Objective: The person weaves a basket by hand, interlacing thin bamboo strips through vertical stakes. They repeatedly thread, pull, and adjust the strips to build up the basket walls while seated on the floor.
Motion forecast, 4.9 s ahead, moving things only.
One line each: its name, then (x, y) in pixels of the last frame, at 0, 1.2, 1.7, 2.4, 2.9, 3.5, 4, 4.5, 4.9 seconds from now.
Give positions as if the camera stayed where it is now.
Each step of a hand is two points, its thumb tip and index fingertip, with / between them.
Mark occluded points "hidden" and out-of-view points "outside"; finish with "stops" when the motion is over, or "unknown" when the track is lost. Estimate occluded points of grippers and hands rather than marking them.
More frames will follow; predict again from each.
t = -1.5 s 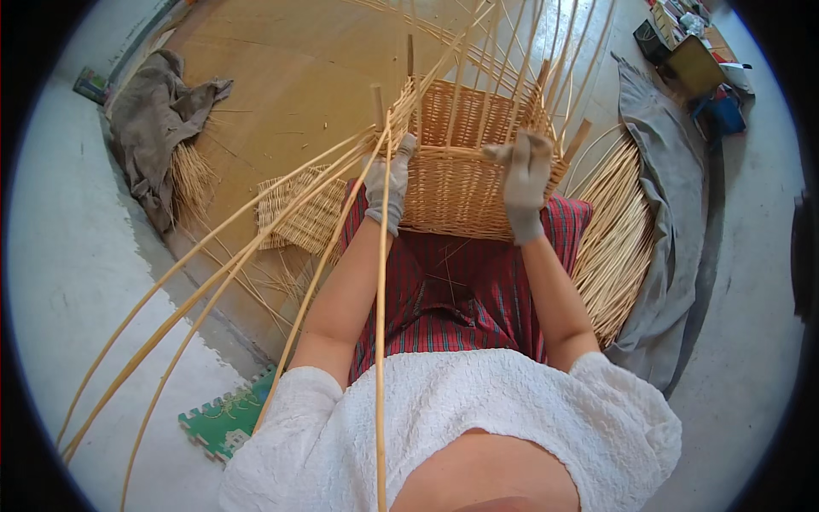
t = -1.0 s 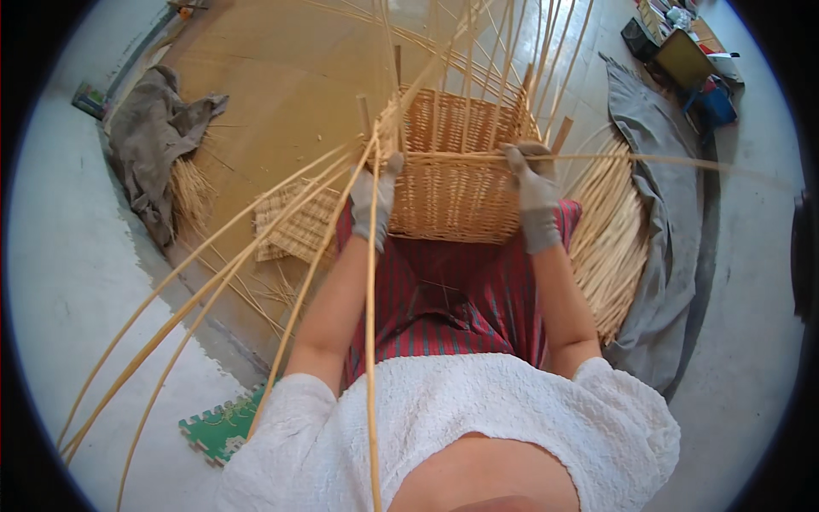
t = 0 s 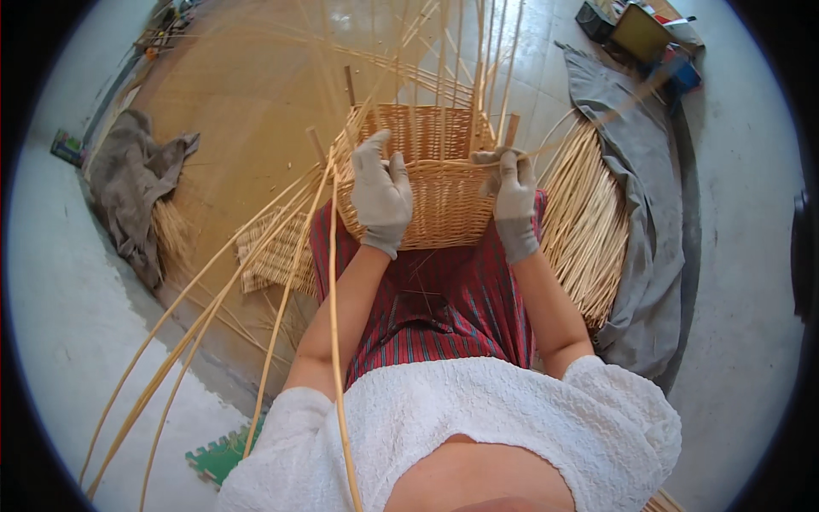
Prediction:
left hand: (401, 147)/(384, 137) (331, 191)/(325, 180) (341, 202)/(324, 182) (356, 202)/(345, 188) (371, 151)/(370, 161) (398, 138)/(388, 127) (428, 147)/(422, 164) (475, 146)/(471, 155) (485, 169)/(471, 140)
right hand: (508, 150)/(504, 149) (330, 96)/(380, 91) (282, 116)/(308, 115) (448, 152)/(436, 154) (370, 93)/(369, 60) (496, 146)/(507, 137) (512, 144)/(507, 133) (490, 78)/(489, 50) (559, 159)/(565, 139)

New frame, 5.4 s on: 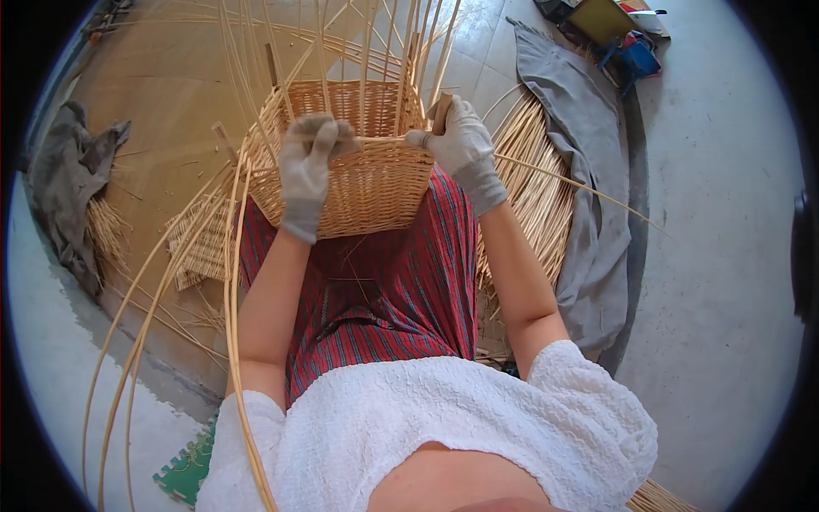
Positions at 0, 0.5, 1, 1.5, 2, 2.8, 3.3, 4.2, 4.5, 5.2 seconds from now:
left hand: (329, 124)/(333, 117) (313, 194)/(300, 178) (247, 249)/(244, 225) (234, 232)/(227, 217) (291, 161)/(264, 147) (274, 167)/(260, 160) (330, 136)/(329, 154) (384, 121)/(382, 130) (385, 130)/(383, 116) (239, 199)/(237, 195)
right hand: (411, 138)/(439, 113) (438, 109)/(459, 107) (265, 355)/(253, 329) (381, 136)/(358, 131) (368, 139)/(371, 130) (401, 136)/(400, 126) (344, 63)/(339, 25) (377, 49)/(391, 3) (428, 156)/(442, 126) (251, 312)/(222, 316)

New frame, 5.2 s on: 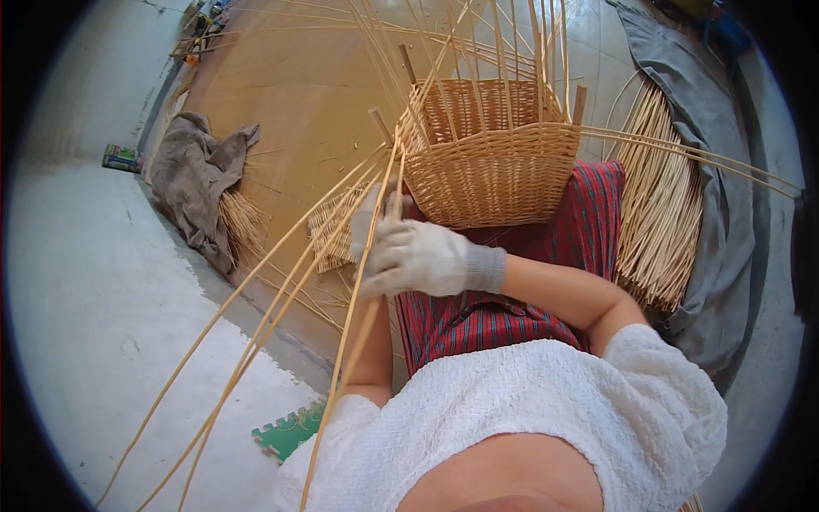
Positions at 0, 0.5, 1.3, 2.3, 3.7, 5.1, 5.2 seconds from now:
left hand: (392, 188)/(389, 185) (434, 167)/(422, 154) (467, 125)/(461, 107) (550, 125)/(547, 125) (411, 161)/(391, 139) (472, 135)/(474, 132) (475, 126)/(476, 136)
right hand: (399, 288)/(370, 289) (530, 111)/(532, 100) (550, 130)/(558, 128) (620, 109)/(635, 86) (516, 122)/(505, 118) (533, 125)/(537, 107) (485, 67)/(481, 30)

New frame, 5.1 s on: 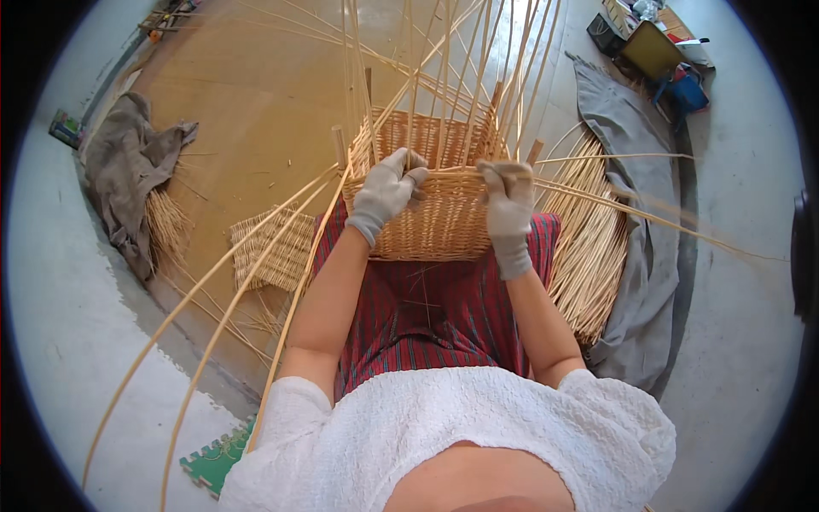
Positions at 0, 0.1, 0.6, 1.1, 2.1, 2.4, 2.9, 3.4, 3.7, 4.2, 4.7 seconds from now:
left hand: (421, 169)/(422, 166) (426, 161)/(424, 170) (451, 156)/(450, 135) (478, 158)/(472, 166) (358, 207)/(340, 172) (364, 203)/(346, 168) (392, 172)/(378, 149) (404, 152)/(403, 152) (436, 141)/(430, 127) (456, 158)/(447, 165) (513, 157)/(507, 165)
right hand: (484, 168)/(491, 152) (453, 105)/(460, 69) (543, 177)/(550, 173) (549, 204)/(555, 189) (353, 83)/(358, 92) (395, 94)/(380, 72) (483, 164)/(483, 158) (491, 155)/(500, 131) (518, 157)/(528, 153) (529, 170)/(538, 152) (550, 87)/(551, 68)

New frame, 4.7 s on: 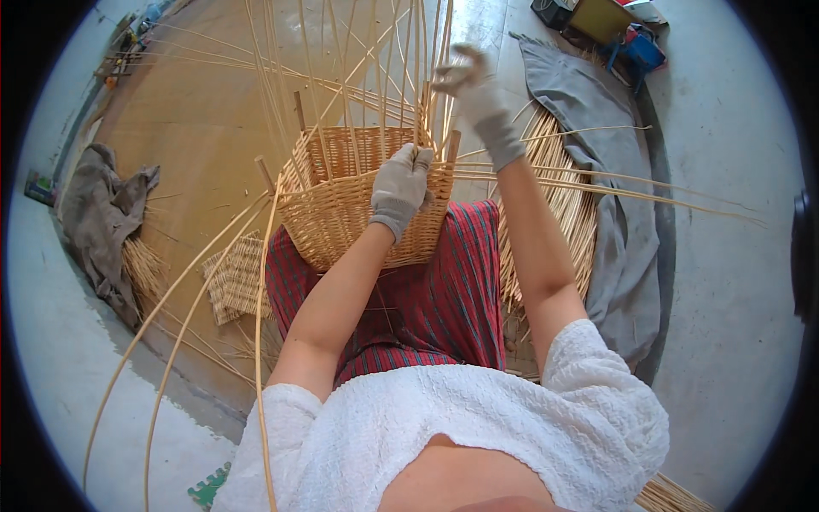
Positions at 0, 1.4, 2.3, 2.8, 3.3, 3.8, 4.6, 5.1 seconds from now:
woven bamboo basket with protruding strips: (361, 195) (346, 204) (356, 194) (358, 197) (362, 198) (358, 197) (361, 197) (355, 201)
left hand: (429, 155)/(426, 163) (264, 229)/(263, 227) (309, 204)/(288, 192) (312, 194)/(293, 193) (297, 195)/(284, 187) (340, 168)/(334, 171) (378, 160)/(366, 146) (396, 163)/(392, 163)
right hand: (447, 74)/(446, 54) (411, 160)/(429, 145) (386, 177)/(381, 167) (278, 125)/(261, 100) (342, 147)/(342, 106) (412, 177)/(413, 171) (469, 178)/(472, 167) (465, 202)/(464, 192)

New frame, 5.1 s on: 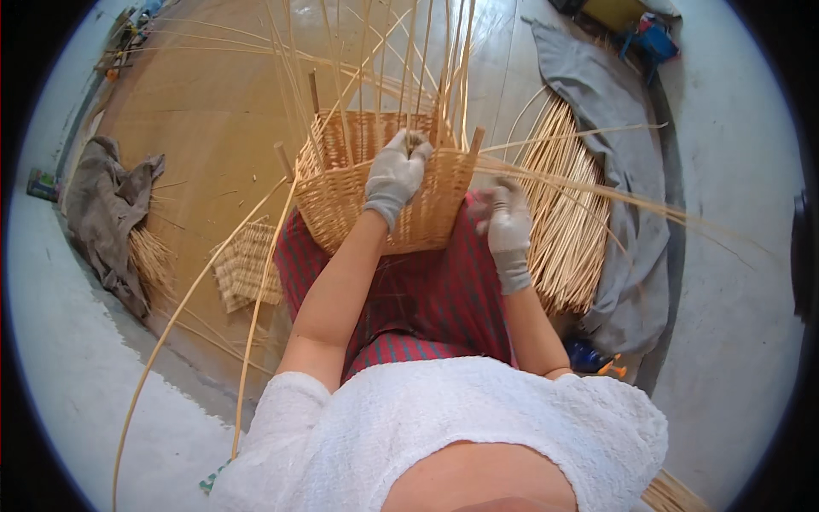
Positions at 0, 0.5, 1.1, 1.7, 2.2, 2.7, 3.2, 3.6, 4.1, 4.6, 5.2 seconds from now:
left hand: (427, 144)/(422, 144) (309, 201)/(288, 174) (309, 203)/(287, 183) (338, 187)/(324, 169) (347, 151)/(344, 157) (353, 153)/(347, 159) (355, 147)/(345, 162) (402, 143)/(397, 157) (418, 126)/(415, 121) (444, 156)/(444, 157) (299, 203)/(279, 171)
right hand: (496, 190)/(495, 179) (295, 101)/(349, 99) (290, 73)/(289, 58) (420, 139)/(414, 136) (390, 130)/(384, 101) (413, 121)/(415, 100) (447, 155)/(438, 159) (429, 86)/(432, 49) (526, 153)/(527, 153) (498, 139)/(500, 120) (303, 339)/(303, 314)

